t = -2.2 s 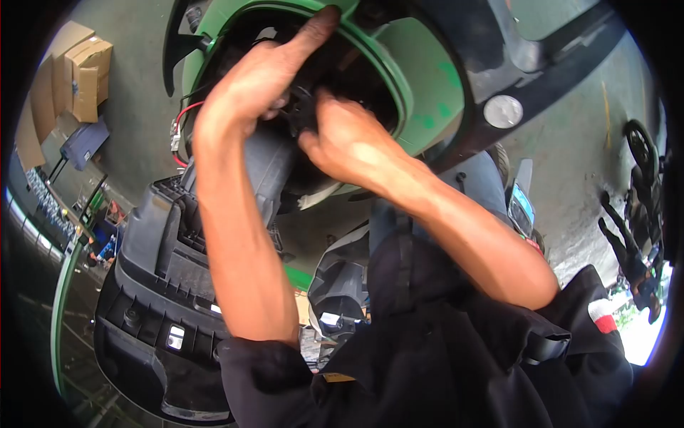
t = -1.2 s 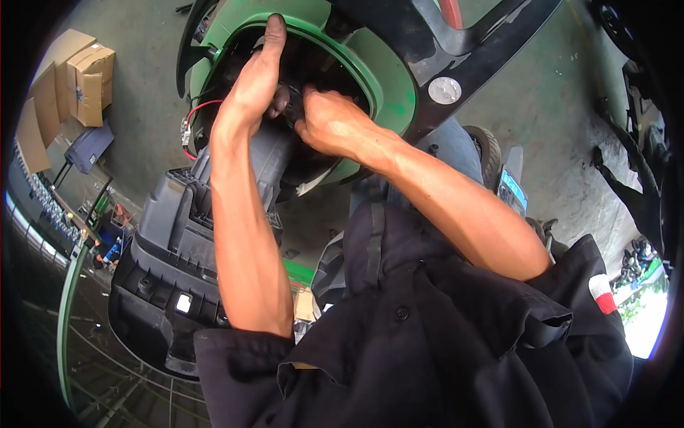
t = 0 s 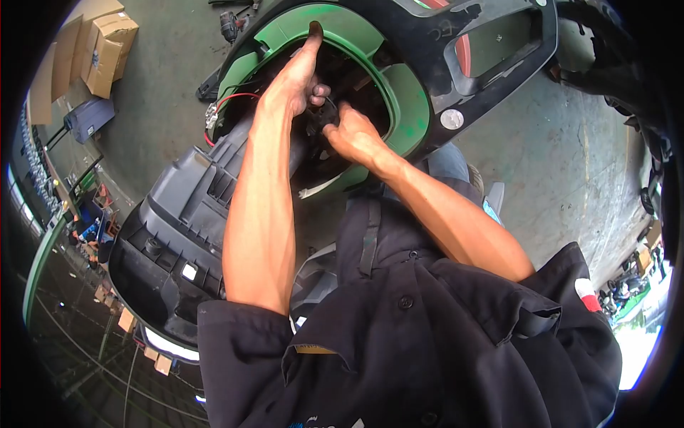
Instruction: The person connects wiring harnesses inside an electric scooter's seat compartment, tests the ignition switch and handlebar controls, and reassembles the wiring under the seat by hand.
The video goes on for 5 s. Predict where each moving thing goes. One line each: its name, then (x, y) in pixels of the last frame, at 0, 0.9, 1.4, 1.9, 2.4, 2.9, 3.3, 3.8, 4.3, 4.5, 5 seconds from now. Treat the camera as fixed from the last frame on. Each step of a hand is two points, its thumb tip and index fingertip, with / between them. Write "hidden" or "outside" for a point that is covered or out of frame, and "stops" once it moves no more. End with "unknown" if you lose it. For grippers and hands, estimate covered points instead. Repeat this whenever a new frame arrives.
black scooter seat with white underside: (169, 345) (169, 345) (169, 345) (169, 345) (169, 345) (169, 345) (169, 345) (169, 345) (169, 345) (169, 345) (172, 319)
grey plastic storage bucket: (187, 230) (187, 230) (187, 230) (187, 230) (187, 230) (187, 230) (187, 230) (187, 230) (187, 230) (187, 230) (218, 234)
left hand: (315, 22)/(327, 53) (310, 26)/(321, 51) (314, 38)/(328, 59) (367, 74)/(329, 74) (402, 95)/(371, 97) (404, 103)/(380, 103) (377, 120)/(359, 146) (401, 144)/(422, 172) (399, 154)/(424, 157) (399, 167)/(422, 161) (406, 179)/(423, 165)
right hand: (329, 130)/(339, 118) (330, 124)/(339, 112) (339, 198)/(337, 149) (526, 155)/(520, 148) (592, 140)/(584, 136) outside unknown

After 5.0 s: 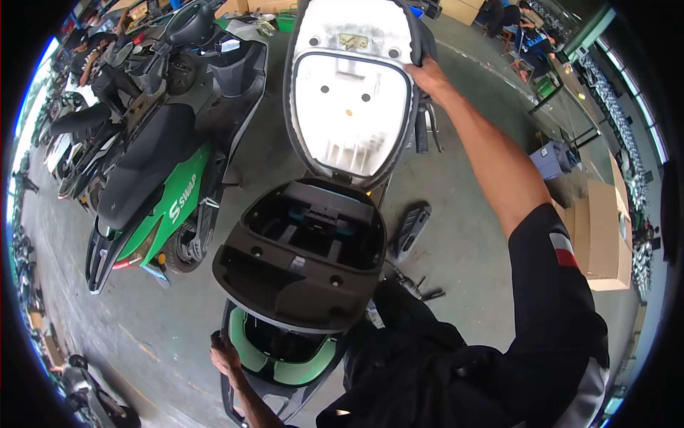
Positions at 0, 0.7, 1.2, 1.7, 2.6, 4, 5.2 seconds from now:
black scooter seat with white underside: (351, 94) (313, 208) (308, 236) (320, 213) (321, 217) (321, 217) (312, 227)
scooter handlebar with dashboard: (425, 64) (425, 64) (405, 41) (377, 31) stops
left hand: (223, 331)/(221, 334) (138, 318)/(163, 286) (211, 270)/(198, 249) (234, 242)/(210, 231) (220, 253)/(211, 252) (217, 263)/(216, 259) (215, 282)/(225, 264)
right hand: (402, 64)/(416, 58) (399, 221)/(400, 161) (422, 140)/(436, 112) (466, 79)/(463, 58) (428, 77)/(419, 65) (427, 75)/(428, 69) (429, 62)/(432, 62)

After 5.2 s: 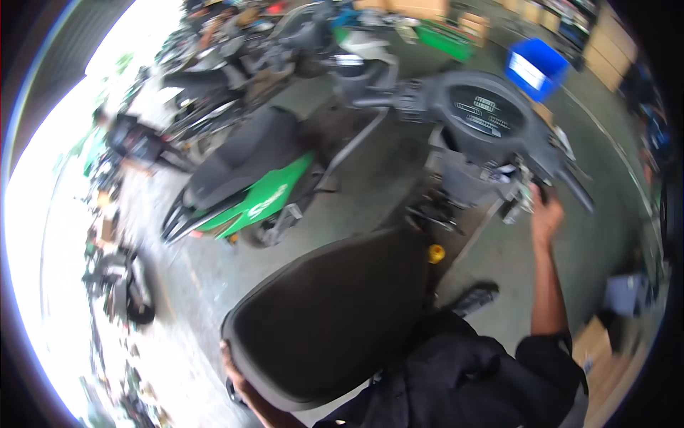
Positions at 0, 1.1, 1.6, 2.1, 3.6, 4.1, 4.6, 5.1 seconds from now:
black scooter seat with white underside: (326, 316) (347, 299) stops
small black handlebar switch: (540, 190) (532, 188) (529, 183) (537, 196) (535, 197) (535, 196) (540, 199) (538, 229)
left hand: (220, 343)/(239, 326) (229, 321)/(237, 306) (198, 330)/(202, 311) (482, 197)/(476, 195) (532, 181)/(536, 190) (530, 182)/(537, 190) (533, 186)/(541, 194) (530, 176)/(538, 184)
right hand: (535, 186)/(540, 182) (531, 187)/(569, 150) (535, 176)/(532, 173) (540, 187)/(536, 187) (540, 195)/(540, 190) (540, 196)/(543, 188) (543, 202)/(551, 188) (544, 230)/(552, 214)

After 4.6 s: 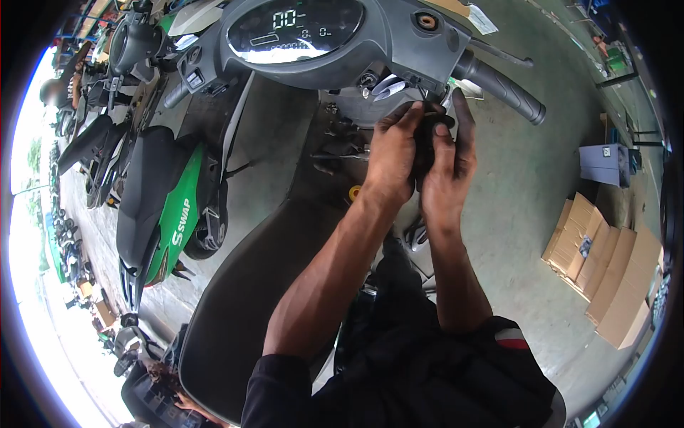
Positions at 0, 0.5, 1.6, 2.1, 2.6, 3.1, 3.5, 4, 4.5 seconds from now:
small black handlebar switch: (431, 126) (436, 190) (327, 167) hidden hidden hidden hidden hidden hidden
small black handlebar switch: hidden hidden hidden (359, 167) (433, 146) (430, 147) (430, 140) (440, 131) (435, 124)
left hand: (416, 103)/(436, 112) (404, 90)/(427, 95) (376, 282)/(376, 278) (367, 275)/(367, 268) (390, 152)/(391, 142) (431, 126)/(426, 127) (423, 123)/(405, 104) (413, 102)/(405, 89) (420, 101)/(416, 96)
right hand: (441, 128)/(454, 96) (452, 181)/(467, 144) (333, 174)/(332, 161) (359, 170)/(356, 168) (434, 154)/(440, 129) (441, 155)/(439, 128) (425, 158)/(439, 126) (452, 130)/(440, 130) (453, 127)/(441, 128)

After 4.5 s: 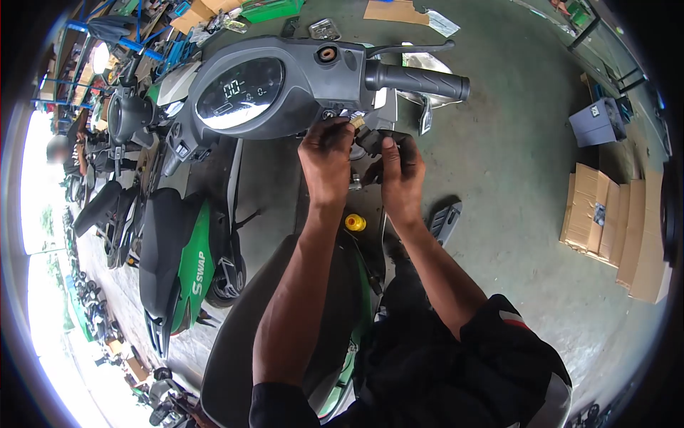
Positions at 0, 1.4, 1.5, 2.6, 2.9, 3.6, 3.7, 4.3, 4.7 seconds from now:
black scooter seat with white underside: (256, 332) (256, 332) (256, 332) (256, 332) (256, 332) (256, 332) (256, 332) (251, 364) (252, 363)
small black handlebar switch: (371, 142) (360, 137) (362, 135) (350, 141) (347, 142) (347, 140) (347, 138) (341, 139) (341, 139)
left hand: (350, 127)/(347, 123) (370, 148)/(350, 124) (372, 150)/(352, 126) (349, 153)/(334, 123) (329, 217)/(326, 204) (263, 358)/(263, 340) (219, 390)/(217, 372) (196, 424)/(196, 414) (197, 422)/(199, 413)
right hand: (386, 140)/(379, 144) (375, 133)/(372, 120) (379, 133)/(373, 120) (358, 157)/(358, 127) (354, 156)/(353, 126) (348, 152)/(348, 127) (347, 152)/(348, 128) (341, 151)/(343, 127) (341, 150)/(345, 127)

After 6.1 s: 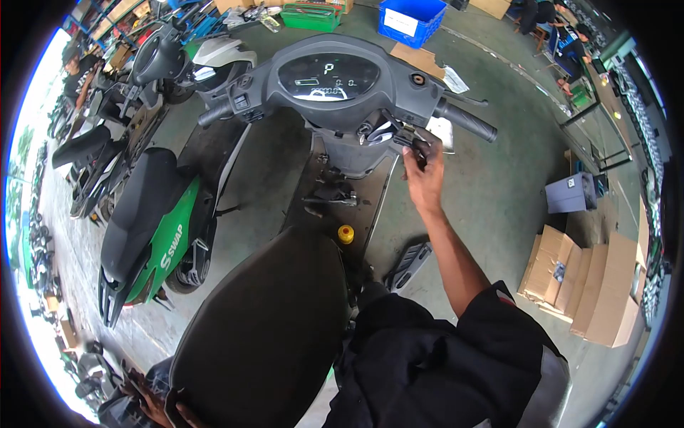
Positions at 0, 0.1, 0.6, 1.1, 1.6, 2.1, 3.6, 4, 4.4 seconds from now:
black scooter seat with white underside: (262, 332) (262, 331) (264, 336) (260, 331) (235, 357) (211, 403) (243, 383) (258, 353) (264, 339)
small black handlebar switch: (408, 140) (414, 136) (429, 133) (425, 127) (370, 213) (245, 303) (290, 353) (368, 259) (354, 219)
left hand: (177, 396)/(175, 385) (177, 394)/(175, 384) (179, 394)/(177, 386) (180, 395)/(178, 387) (175, 401)/(172, 391) (191, 424)/(183, 420) outside/(223, 418) outside outside
right hand: (406, 147)/(417, 132) (410, 143)/(419, 134) (410, 128)/(431, 127) (404, 121)/(426, 103) (371, 192)/(361, 197) (223, 296)/(217, 287) (279, 356)/(274, 328) (360, 257)/(361, 255) (352, 221)/(356, 215)

